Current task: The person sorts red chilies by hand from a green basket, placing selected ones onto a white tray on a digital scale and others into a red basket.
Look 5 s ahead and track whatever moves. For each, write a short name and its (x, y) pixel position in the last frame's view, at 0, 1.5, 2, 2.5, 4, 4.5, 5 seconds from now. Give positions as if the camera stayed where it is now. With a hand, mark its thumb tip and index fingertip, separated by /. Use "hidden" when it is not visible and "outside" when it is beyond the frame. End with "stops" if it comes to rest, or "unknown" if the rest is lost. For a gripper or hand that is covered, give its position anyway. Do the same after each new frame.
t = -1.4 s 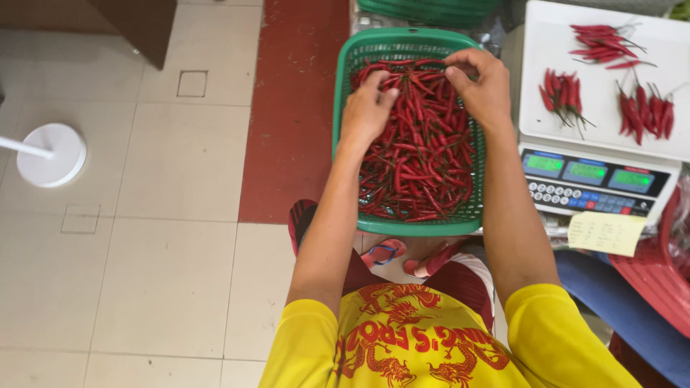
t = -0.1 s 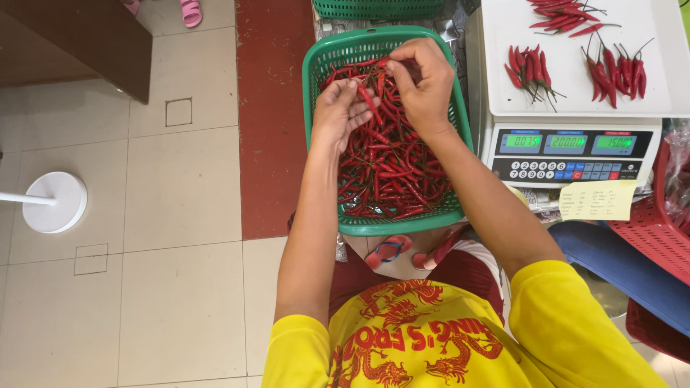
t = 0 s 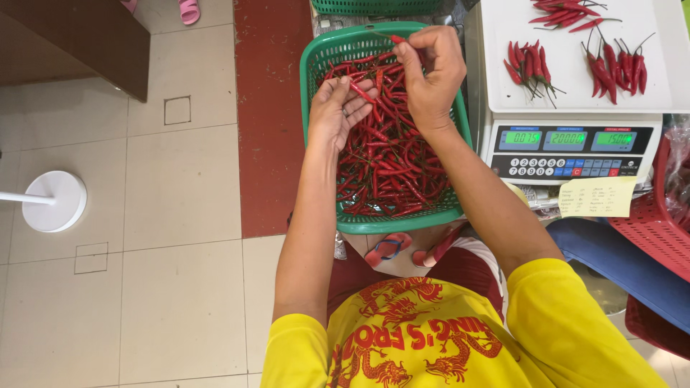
bunch of red chilies: (361, 93) (348, 96) (355, 97) (348, 99) (347, 96) (348, 99) (353, 101)
left hand: (346, 76)/(354, 79) (344, 83)/(347, 71) (352, 75)/(359, 65) (335, 75)/(346, 74) stops
right hand: (398, 47)/(405, 49) (394, 120)/(393, 112) (383, 96)/(392, 87) (409, 80)/(411, 72) (369, 90)/(369, 84) (406, 108)/(413, 101) (369, 77)/(375, 69)

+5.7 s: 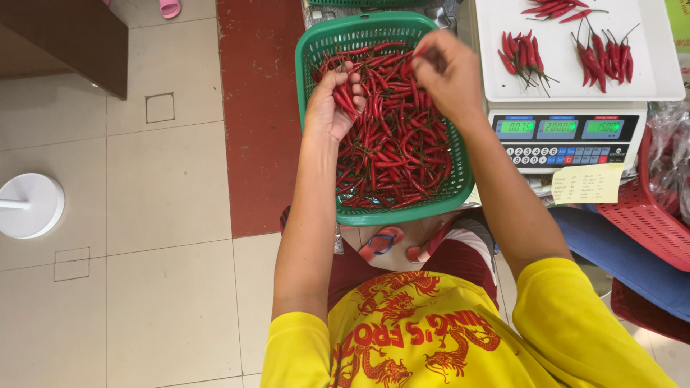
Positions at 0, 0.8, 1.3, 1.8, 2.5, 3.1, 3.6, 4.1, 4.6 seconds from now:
bunch of red chilies: (345, 97) (352, 92) (368, 107) (364, 108) (360, 109) (354, 109) (360, 100) (364, 113) (369, 124)
left hand: (342, 72)/(348, 64) (341, 67)/(353, 62) (372, 81)/(376, 72) (373, 81)/(373, 74) (365, 85)/(368, 75) (358, 85)/(356, 78) (380, 102)/(374, 91) (382, 108)/(378, 95) (370, 140)/(364, 120)
right hand: (407, 69)/(413, 66) (358, 114)/(366, 105) (393, 72)/(396, 64) (389, 72)/(387, 65) (391, 82)/(392, 82) (384, 82)/(385, 80) (388, 45)/(385, 33) (356, 75)/(354, 75) (369, 85)/(368, 84)

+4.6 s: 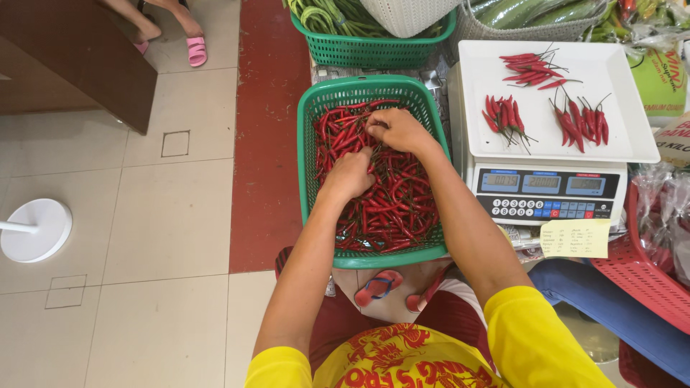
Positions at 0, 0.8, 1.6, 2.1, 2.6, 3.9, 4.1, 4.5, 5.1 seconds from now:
bunch of red chilies: (370, 164) hidden (378, 154) (373, 139) (351, 123) (568, 91) (564, 111) (582, 114) (582, 114)
bunch of red chilies: (582, 124) (582, 124) (603, 116) (614, 112) (614, 112) (614, 112) (614, 112) (630, 116) (598, 117)
left hand: (370, 179)/(366, 160) (369, 175)/(365, 150) (368, 168)/(363, 149) (372, 149)/(367, 142) (312, 109)/(348, 111) (352, 109)/(364, 110) (354, 109)/(365, 110) (355, 107)/(365, 112) (360, 120)/(361, 119)
right hand: (371, 130)/(370, 129) (365, 131)/(366, 125) (544, 100)/(552, 79) (541, 95)/(562, 70) (331, 125)/(349, 99) (537, 101)/(556, 94) (537, 101)/(557, 99) (580, 87)/(577, 109) (602, 74)/(603, 94)

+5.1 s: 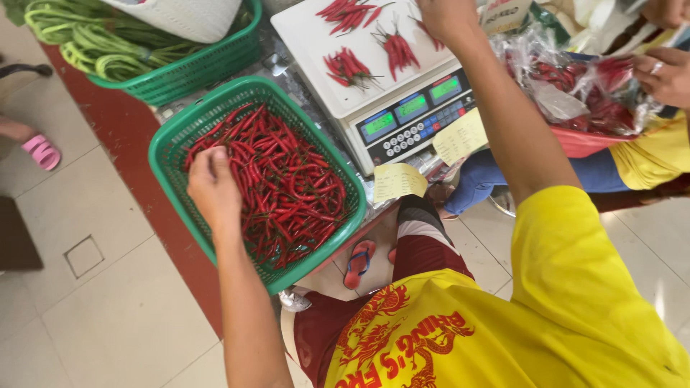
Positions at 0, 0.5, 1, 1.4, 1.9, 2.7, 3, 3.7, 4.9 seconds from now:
bunch of red chilies: (433, 34) (448, 22) stops
left hand: (217, 152)/(221, 148) (250, 170)/(244, 168) (250, 168)/(244, 168) (249, 167)/(244, 169) (251, 168)/(245, 168) (250, 180)/(239, 175) (241, 175)/(235, 172) (248, 175)/(238, 172) (232, 173)/(220, 165)
right hand: outside/(427, 11) (301, 173)/(290, 164) (297, 165)/(295, 154) (378, 47)/(385, 48) (358, 63)/(365, 59) (260, 167)/(258, 160) (257, 146)/(255, 143) (394, 13)/(399, 12) (243, 169)/(229, 159)

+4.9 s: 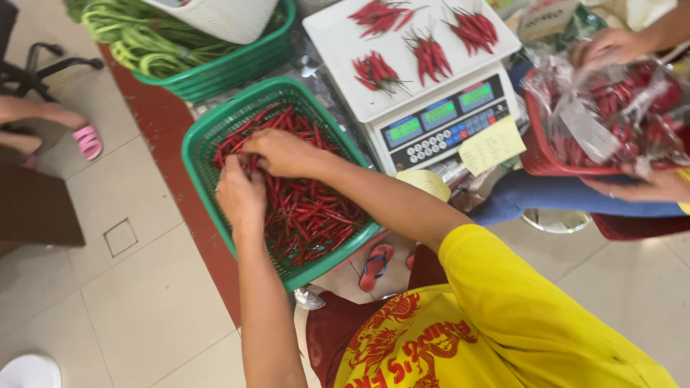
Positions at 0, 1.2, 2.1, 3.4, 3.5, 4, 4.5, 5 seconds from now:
bunch of red chilies: hidden hidden (231, 147) (225, 151) (218, 153) (226, 151) (229, 154) (256, 159)
left hand: (253, 171)/(243, 163) (264, 179)/(264, 168) (239, 150)/(236, 144) (220, 150)/(224, 145) (218, 150)/(222, 145) (232, 152)/(237, 144) (226, 153)/(231, 143) (257, 151)/(254, 146)
right hand: (263, 169)/(251, 158) (271, 174)/(266, 166) (253, 161)/(254, 162) (239, 149)/(234, 141) (240, 140)/(237, 134) (245, 146)/(256, 144) (265, 164)/(268, 159) (248, 148)/(247, 147)

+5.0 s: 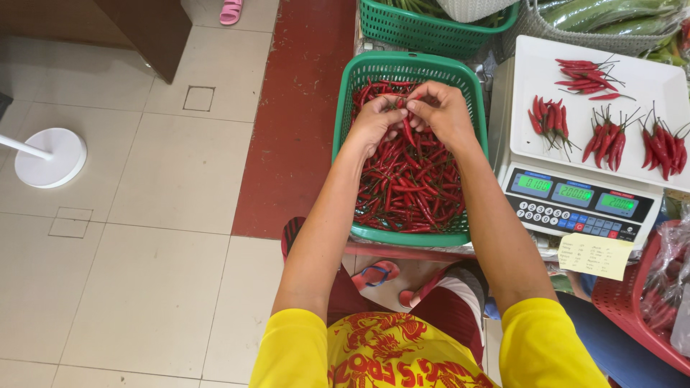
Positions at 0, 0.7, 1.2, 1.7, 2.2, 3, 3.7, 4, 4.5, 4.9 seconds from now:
bunch of red chilies: (403, 116) (381, 117) (373, 112) (377, 120) (378, 111) (368, 105) (393, 116) (376, 104) (384, 116) (375, 109)
left hand: (406, 111)/(405, 105) (378, 90)/(377, 84) (370, 87)/(376, 83) (371, 92)/(380, 90) (374, 89)/(382, 82) (372, 91)/(369, 82) (399, 103)/(405, 100) (384, 91)/(385, 85) (381, 84)/(394, 97) (383, 90)/(389, 88)
right hand: (410, 103)/(410, 102) (403, 99)/(405, 94) (412, 114)/(414, 105) (426, 90)/(422, 93) (390, 120)/(401, 119) (406, 116)/(405, 101) (417, 94)/(418, 97) (407, 144)/(415, 134) (412, 106)/(396, 94) (415, 100)/(412, 89)

